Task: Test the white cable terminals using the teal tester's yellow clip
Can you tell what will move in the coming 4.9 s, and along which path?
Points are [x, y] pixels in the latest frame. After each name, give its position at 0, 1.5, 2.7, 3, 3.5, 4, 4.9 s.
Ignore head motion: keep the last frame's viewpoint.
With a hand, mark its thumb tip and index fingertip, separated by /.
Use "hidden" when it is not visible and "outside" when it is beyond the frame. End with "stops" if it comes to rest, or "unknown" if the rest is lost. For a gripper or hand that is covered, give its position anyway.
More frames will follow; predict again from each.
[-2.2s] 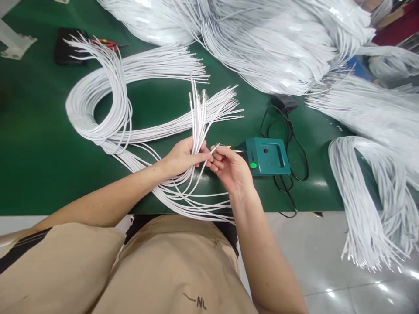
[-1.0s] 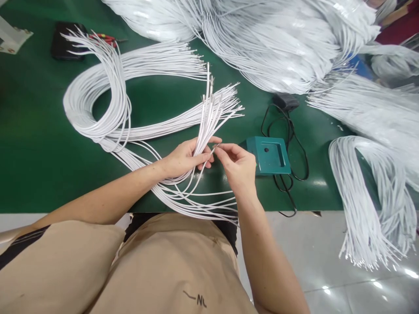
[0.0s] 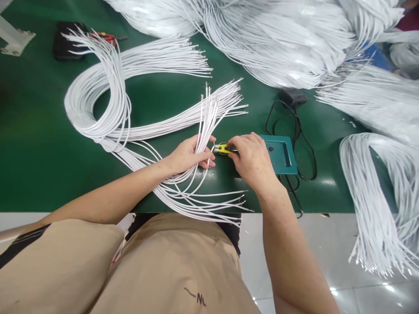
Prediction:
left hand: [214, 155]/[214, 141] [214, 157]/[213, 149] [215, 159]/[206, 152] [214, 159]/[207, 154] [215, 160]/[221, 141] [215, 158]/[215, 141] [213, 158]/[212, 142]
right hand: [233, 151]/[228, 148] [205, 171]/[206, 182] [222, 132]/[213, 138] [221, 136]/[216, 145] [219, 147]/[217, 150] [234, 151]/[230, 150] [249, 142]/[254, 129]

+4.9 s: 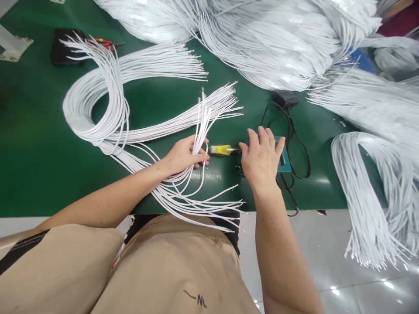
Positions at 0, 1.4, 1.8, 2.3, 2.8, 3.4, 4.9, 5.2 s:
yellow test clip: [222, 150] hidden hidden hidden hidden [221, 149] hidden [234, 148]
left hand: [211, 158]/[210, 143] [211, 155]/[203, 152] [213, 158]/[200, 153] [212, 155]/[204, 150] [212, 156]/[218, 142] [214, 157]/[212, 144] [213, 158]/[214, 152] [211, 150]/[203, 146]
right hand: [245, 142]/[249, 130] [214, 140]/[212, 145] [222, 133]/[214, 143] [221, 142]/[215, 144] [219, 149]/[212, 154] [233, 151]/[228, 151] [228, 138]/[225, 145] [199, 159]/[206, 170]

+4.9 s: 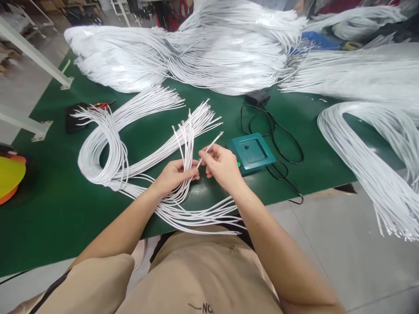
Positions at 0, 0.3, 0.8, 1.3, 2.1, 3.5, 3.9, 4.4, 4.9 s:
left hand: [197, 169]/[199, 164] [192, 164]/[187, 162] [196, 171]/[186, 164] [198, 172]/[190, 166] stops
right hand: [202, 150]/[203, 156] [185, 174]/[194, 182] [194, 151]/[195, 157] [194, 158]/[194, 162] [196, 150]/[195, 161] [203, 161]/[201, 159] [198, 161]/[196, 159] [202, 163]/[201, 164] [197, 156]/[196, 166]

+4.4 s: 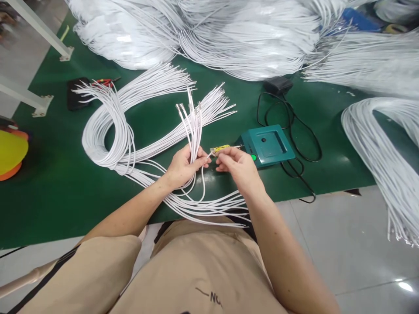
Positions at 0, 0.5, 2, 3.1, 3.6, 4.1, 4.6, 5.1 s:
left hand: [209, 159]/[200, 156] [209, 161]/[202, 156] [209, 159]/[210, 148] [207, 154]/[210, 154] [203, 151]/[202, 148] [208, 159]/[197, 155] [208, 161]/[198, 156] [210, 162]/[199, 157]
right hand: [217, 154]/[215, 155] [212, 145]/[209, 157] [227, 148]/[223, 151] [205, 183]/[211, 192] [203, 163]/[207, 174] [206, 142]/[210, 148] [206, 151]/[208, 158] [201, 151]/[209, 151]

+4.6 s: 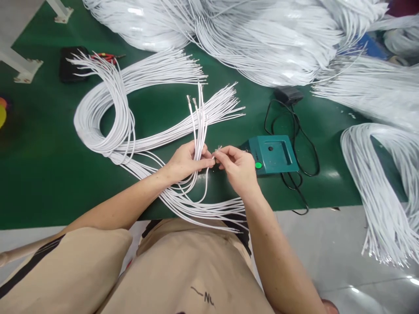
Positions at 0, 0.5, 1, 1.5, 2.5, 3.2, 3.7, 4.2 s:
left hand: [215, 163]/[204, 156] [216, 164]/[205, 156] [216, 159]/[205, 157] [217, 161]/[213, 151] [215, 159]/[216, 148] [215, 160]/[216, 148] [214, 160]/[213, 145] [215, 158]/[216, 154]
right hand: [214, 152]/[215, 159] [211, 151]/[216, 152] [218, 150]/[217, 155] [217, 153]/[218, 154] [230, 151]/[226, 145] [235, 151]/[228, 152] [248, 143]/[251, 130] [204, 202]/[208, 211]

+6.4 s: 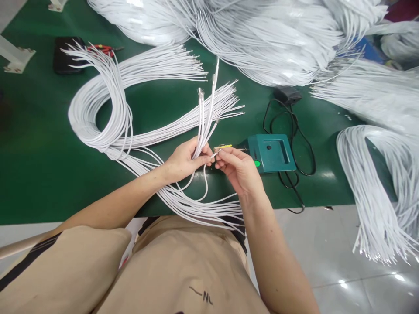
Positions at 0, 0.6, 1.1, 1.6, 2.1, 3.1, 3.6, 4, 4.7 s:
left hand: [211, 158]/[207, 155] [213, 160]/[220, 150] [212, 158]/[217, 145] [216, 158]/[214, 145] [216, 158]/[214, 147] [213, 152]/[213, 151] [211, 150]/[205, 148] [217, 161]/[201, 152] [215, 161]/[202, 154]
right hand: [219, 151]/[219, 152] [217, 155]/[219, 157] [212, 152]/[213, 155] [233, 150]/[229, 151] [235, 148]/[230, 151] [200, 197]/[204, 204] [199, 166]/[201, 176] [212, 146]/[215, 149] [217, 144]/[220, 150]

